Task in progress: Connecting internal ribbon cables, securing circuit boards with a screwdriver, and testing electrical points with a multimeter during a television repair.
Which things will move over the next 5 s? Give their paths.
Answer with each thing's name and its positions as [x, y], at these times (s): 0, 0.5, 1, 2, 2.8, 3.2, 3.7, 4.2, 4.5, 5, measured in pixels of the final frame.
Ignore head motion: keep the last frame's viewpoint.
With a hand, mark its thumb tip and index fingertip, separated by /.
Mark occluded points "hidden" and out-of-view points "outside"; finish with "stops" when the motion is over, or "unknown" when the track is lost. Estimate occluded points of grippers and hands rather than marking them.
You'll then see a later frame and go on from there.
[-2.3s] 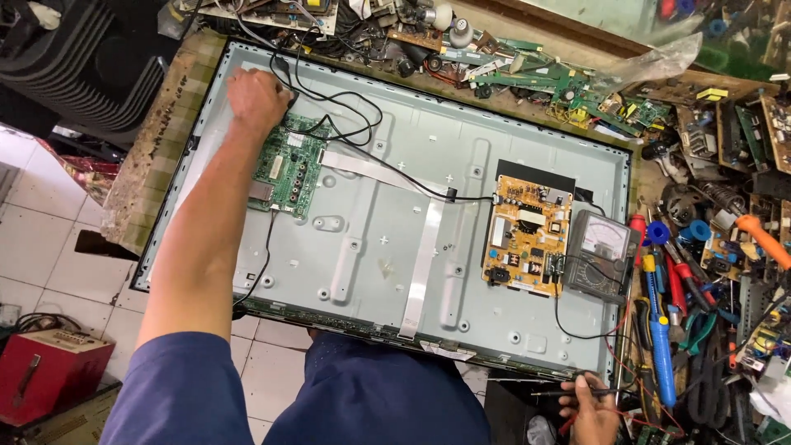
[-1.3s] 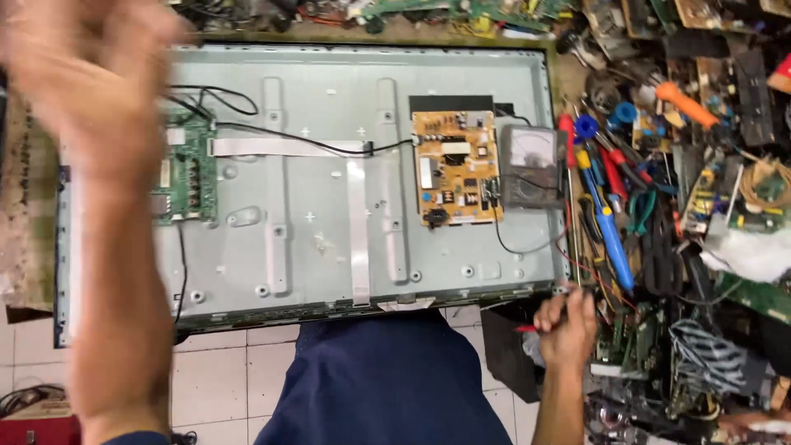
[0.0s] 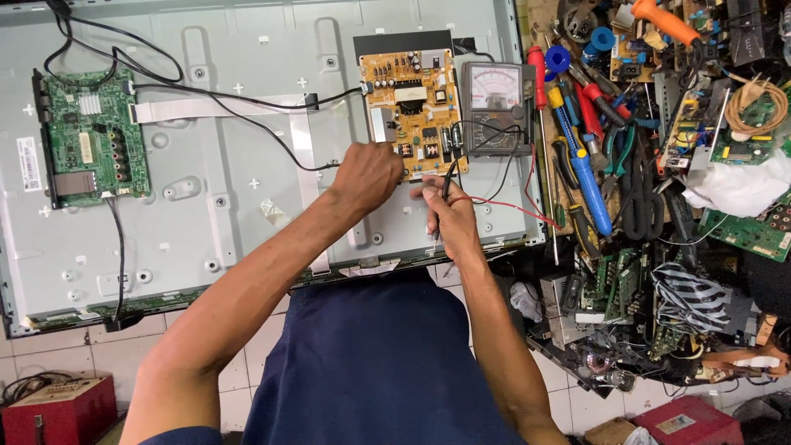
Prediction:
black power cord: [185, 84] [191, 90] [194, 83] [181, 79] [165, 74] [179, 82] [129, 139] [199, 255] [212, 246] [200, 257]
red multimeter probe: [447, 201] [432, 222] [438, 221] [442, 248] [438, 251] [435, 252] [438, 254] [462, 336] [507, 325] [660, 378]
black multimeter probe: [444, 198] [436, 198] [436, 200] [435, 204] [433, 203] [431, 208] [436, 206] [496, 276] [508, 306] [677, 366]
left hand: [387, 167]/[385, 176] [399, 159]/[393, 167] [405, 170]/[400, 178] [403, 171]/[401, 180] [74, 20]/[44, 19] [92, 39]/[78, 28] outside [130, 191]/[124, 182] [161, 183]/[157, 177] [134, 194]/[137, 187]
right hand: [426, 192]/[423, 180] [418, 192]/[414, 176] [419, 192]/[416, 174] [418, 194]/[417, 177] [418, 192]/[417, 178] [420, 196]/[420, 180] [425, 195]/[421, 181] [504, 266]/[488, 254] [509, 301]/[487, 280] [709, 377]/[721, 348]

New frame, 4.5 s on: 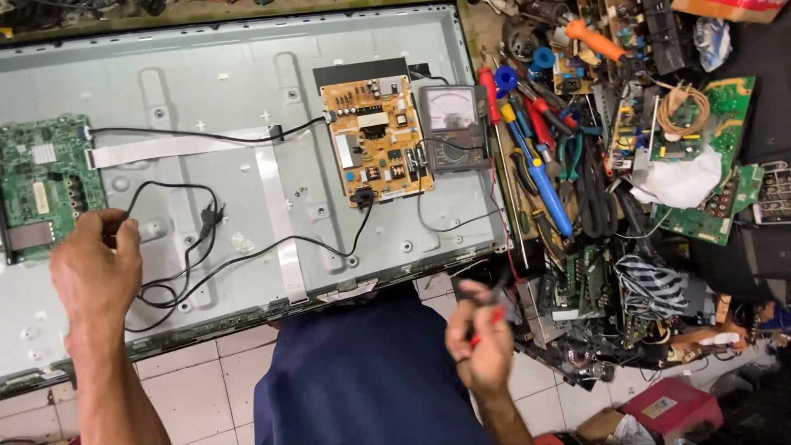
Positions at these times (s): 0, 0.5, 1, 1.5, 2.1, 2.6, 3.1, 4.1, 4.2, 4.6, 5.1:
black power cord: [185, 282] [176, 293] [165, 289] stops
red multimeter probe: [486, 328] [625, 359] [548, 318] [444, 310] [712, 343] [484, 127] [468, 136] [395, 247] [382, 249] [412, 234] [377, 197]
black multimeter probe: [484, 309] [639, 347] [546, 302] [419, 298] [221, 346] [277, 343] [281, 309] [408, 284] [396, 297] [349, 275] [318, 313]
left hand: [126, 223]/[121, 217] [98, 237]/[100, 230] [142, 263]/[152, 262] [405, 322]/[412, 301] [233, 351]/[239, 335] [290, 344]/[297, 301] [292, 299]/[290, 277] [361, 268]/[358, 248] [376, 281]/[373, 256] [341, 277]/[344, 266] [314, 285]/[316, 275]
right hand: [485, 304]/[462, 286] [666, 353]/[673, 325] [571, 293]/[560, 260] [427, 307]/[411, 285] outside/[773, 316] [467, 139]/[466, 134] [444, 151]/[445, 145] [385, 276]/[378, 260] [369, 281]/[365, 263] [397, 244]/[391, 235] [365, 190]/[356, 189]

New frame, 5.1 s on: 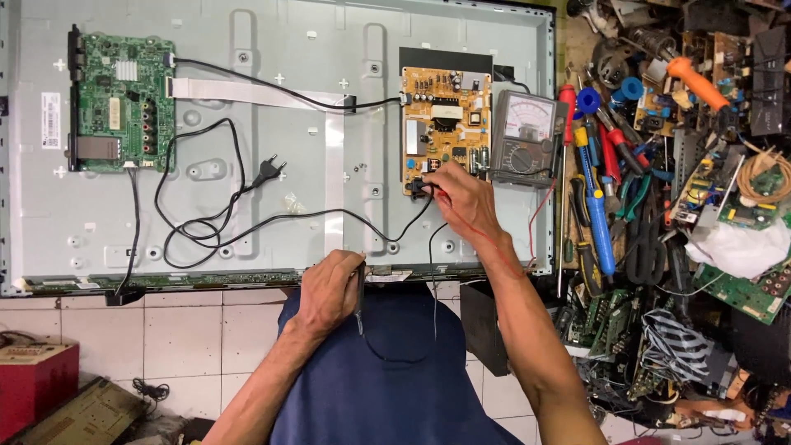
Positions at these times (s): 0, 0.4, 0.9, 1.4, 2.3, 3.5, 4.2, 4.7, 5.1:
black power cord: [219, 232] [219, 232] [219, 232] [219, 232] [219, 232] [219, 232] [163, 232] [96, 352] [241, 359]
red multimeter probe: [439, 194] [435, 196] [424, 291] [425, 321] [657, 262] [477, 303] [484, 294] [496, 289] [351, 319]
black multimeter probe: [360, 294] [366, 286] [393, 278] [408, 306] [396, 303] [473, 314] [474, 297] [480, 288] [338, 327]
left hand: [361, 266]/[366, 257] [368, 263]/[372, 254] [383, 272]/[382, 261] [383, 297]/[386, 278] [381, 286]/[385, 275] [297, 214]/[287, 199] [239, 165]/[236, 152] outside [38, 352]/[21, 307]
right hand: [429, 184]/[421, 181] [423, 182]/[422, 182] [393, 294]/[386, 274] [393, 311]/[385, 298] [602, 295]/[581, 264] [455, 306]/[452, 299] [461, 294]/[461, 285] [475, 290]/[474, 274] [340, 334]/[319, 326]

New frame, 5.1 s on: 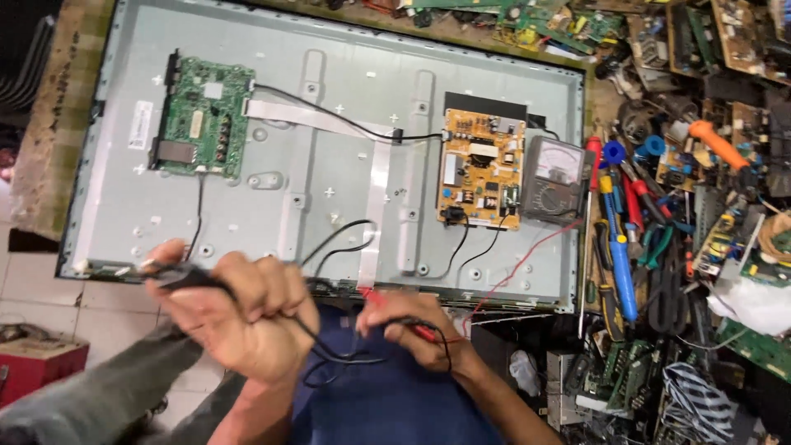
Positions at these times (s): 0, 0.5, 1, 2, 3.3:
black power cord: [315, 334] [228, 317] [294, 301] [444, 309] [443, 300]
red multimeter probe: [402, 318] [460, 324] [452, 327] [515, 324] [507, 331]
black multimeter probe: [389, 324] [466, 347] [455, 350] [510, 332] [502, 323]
left hand: [182, 291]/[176, 253] [81, 332]/[52, 300] [130, 318]/[146, 328] [414, 308]/[422, 281] [432, 145]/[431, 140]
right hand: [392, 330]/[372, 322] [432, 335]/[442, 338] [432, 333]/[441, 333] [496, 329]/[482, 315] [489, 332]/[487, 323]

